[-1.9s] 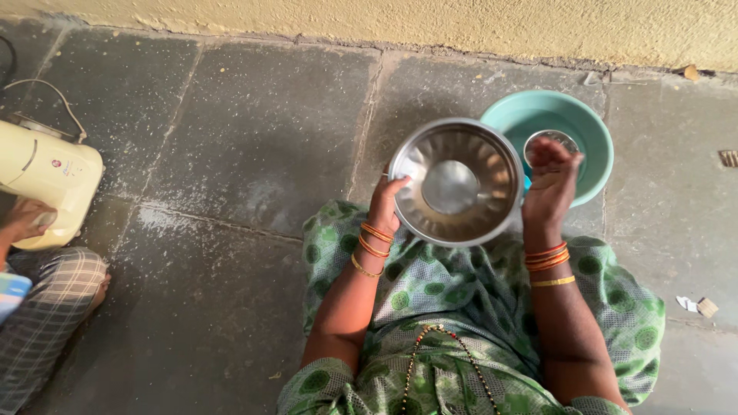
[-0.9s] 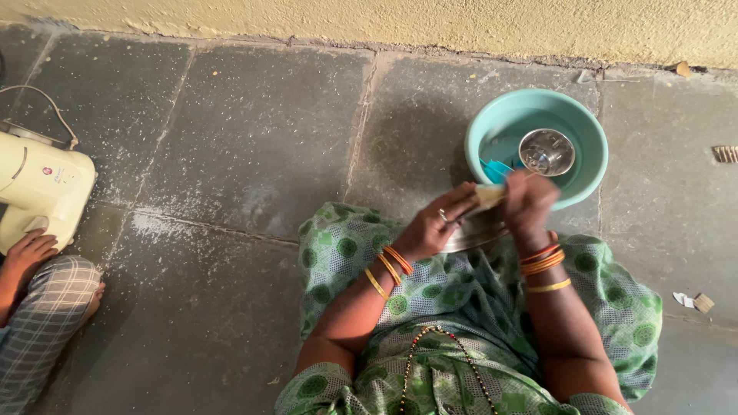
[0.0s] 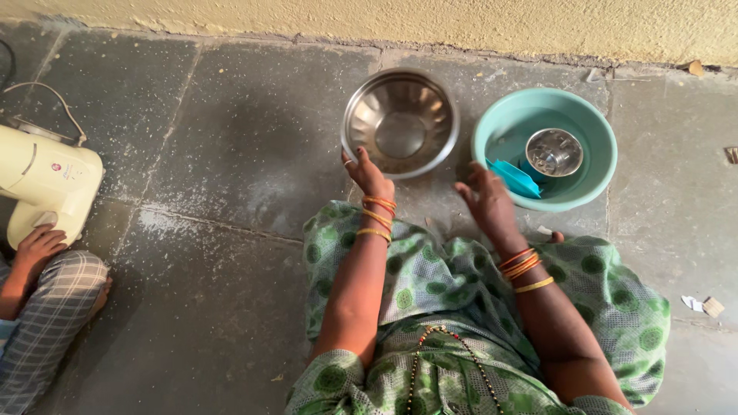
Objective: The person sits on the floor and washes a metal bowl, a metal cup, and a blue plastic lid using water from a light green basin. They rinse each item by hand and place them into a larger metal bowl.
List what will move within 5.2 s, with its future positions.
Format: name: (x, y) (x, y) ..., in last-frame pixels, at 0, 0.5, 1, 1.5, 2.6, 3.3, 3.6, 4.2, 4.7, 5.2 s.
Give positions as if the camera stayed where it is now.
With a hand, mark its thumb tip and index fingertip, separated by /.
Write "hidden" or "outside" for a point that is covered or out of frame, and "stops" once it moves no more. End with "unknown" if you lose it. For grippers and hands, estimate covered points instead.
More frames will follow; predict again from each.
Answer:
steel bowl: (399, 123) (380, 137) stops
blue plastic lid: (514, 179) (514, 179) (497, 183) (512, 184) (462, 175) (493, 193) (462, 184) (457, 185) (447, 174) (466, 189)
left hand: (363, 149)/(346, 146) (353, 156)/(357, 166) (356, 157)/(363, 164) (376, 155)/(392, 161) (439, 180)/(442, 169) (450, 188)/(463, 178) (421, 166)/(435, 165) (436, 174)/(439, 164) (429, 171)/(428, 158) (445, 181)/(446, 169)
right hand: (460, 186)/(478, 164) (490, 199)/(501, 166) (515, 209)/(515, 197) (510, 194)/(518, 177) (564, 160)/(549, 156) (518, 160)/(509, 155) (463, 217)/(455, 208) (465, 197)/(459, 176) (438, 228)/(448, 186) (439, 229)/(447, 180)

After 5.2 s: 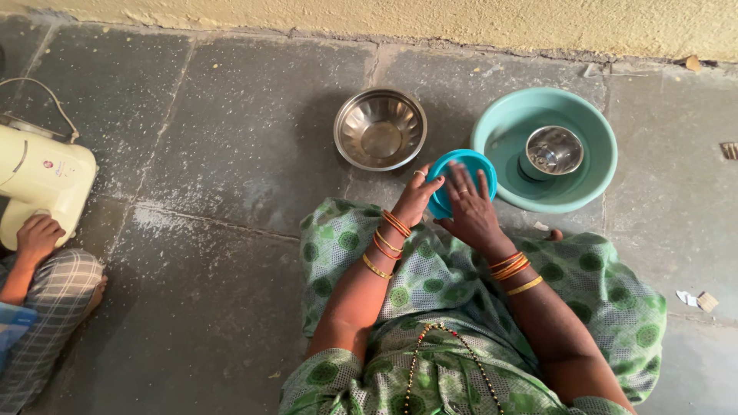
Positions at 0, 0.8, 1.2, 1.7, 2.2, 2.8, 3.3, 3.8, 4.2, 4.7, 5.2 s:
blue plastic lid: (461, 183) (380, 134) (375, 135) (380, 133) (379, 144) stops
steel cup: (553, 151) (553, 151) (553, 151) (558, 152) (521, 153) (447, 193) (458, 217) (447, 183) (457, 189) stops
left hand: (441, 176)/(442, 165) (368, 141)/(362, 141) (370, 138)/(357, 140) (378, 139)/(361, 146) (426, 152)/(413, 139) (431, 166)/(434, 189) (428, 168)/(431, 195) (404, 158)/(437, 159) (419, 163)/(429, 158) stops
right hand: (436, 225)/(443, 175) (516, 159)/(527, 142) (547, 159)/(554, 154) (536, 173)/(540, 171) (563, 153)/(546, 146) (454, 195)/(467, 184) (480, 183)/(456, 191) (445, 217)/(466, 188) (436, 211)/(438, 197) (443, 205)/(438, 187) (439, 205)/(435, 187)

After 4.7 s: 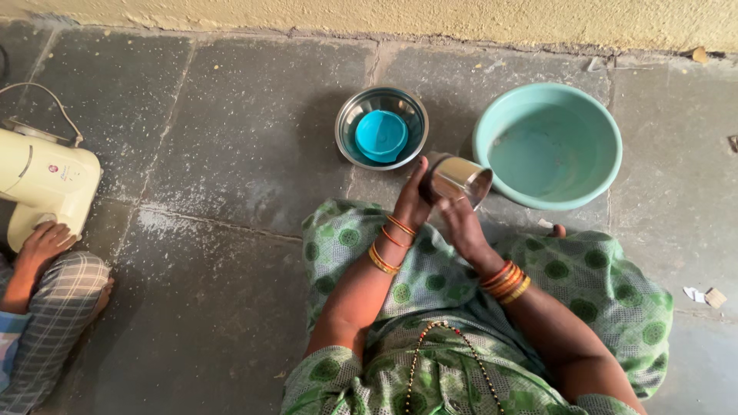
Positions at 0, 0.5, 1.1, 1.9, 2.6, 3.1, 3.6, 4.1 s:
steel cup: (457, 182) (455, 183) (447, 187) (448, 168) (377, 120) (369, 123) stops
light green plastic basin: (548, 145) (548, 145) (548, 145) (548, 145) (548, 145) (548, 145) (546, 148) (494, 142)
left hand: (422, 162)/(437, 161) (422, 162)/(435, 160) (415, 161)/(433, 161) (411, 153)/(418, 150) (378, 133)/(376, 123) (374, 137)/(368, 134) (425, 163)/(421, 165) (435, 169)/(431, 170)
right hand: (445, 203)/(439, 185) (441, 203)/(437, 185) (453, 204)/(452, 185) (461, 197)/(459, 192) (493, 175)/(502, 153) (499, 191)/(514, 165) (510, 194)/(507, 187) (460, 210)/(460, 184)

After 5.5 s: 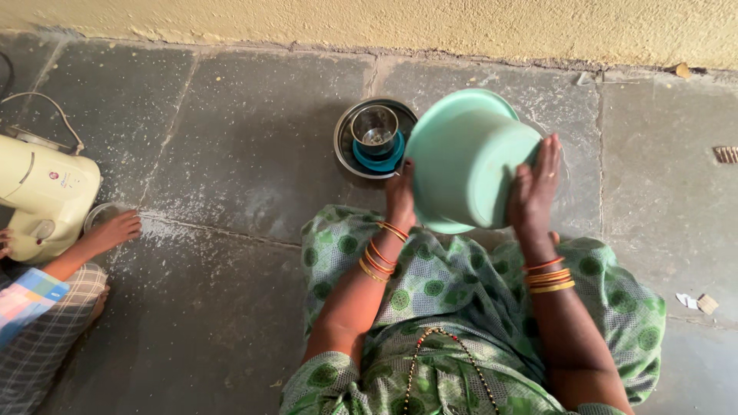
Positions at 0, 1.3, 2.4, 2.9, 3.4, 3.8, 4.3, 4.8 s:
steel cup: (375, 130) (375, 130) (375, 120) (374, 113) (428, 175) (442, 215) (439, 186) (450, 184)
light green plastic basin: (475, 161) (432, 129) (544, 136) (535, 148) stops
left hand: (406, 165)/(413, 159) (361, 159)/(381, 145) (397, 146)/(387, 131) (395, 137)/(392, 139) (426, 172)/(428, 183) (427, 176)/(426, 195) (408, 163)/(439, 166) (421, 173)/(433, 167)
right hand: (526, 169)/(547, 141) (528, 161)/(532, 150) (523, 185)/(515, 177) (527, 166)/(530, 159) (425, 230)/(428, 190) (475, 186)/(447, 192) (450, 219)/(457, 191) (435, 219)/(433, 206)

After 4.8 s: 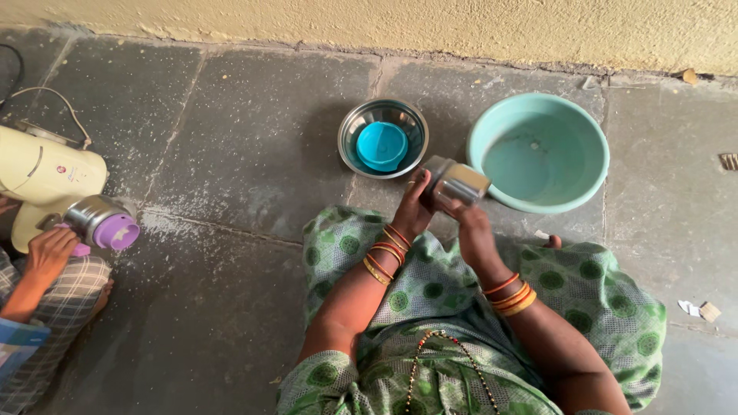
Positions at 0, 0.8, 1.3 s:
left hand: (424, 175)/(435, 169) (412, 164)/(434, 163) (410, 165)/(415, 157)
right hand: (437, 220)/(435, 208) (441, 220)/(439, 201) (452, 205)/(453, 182)

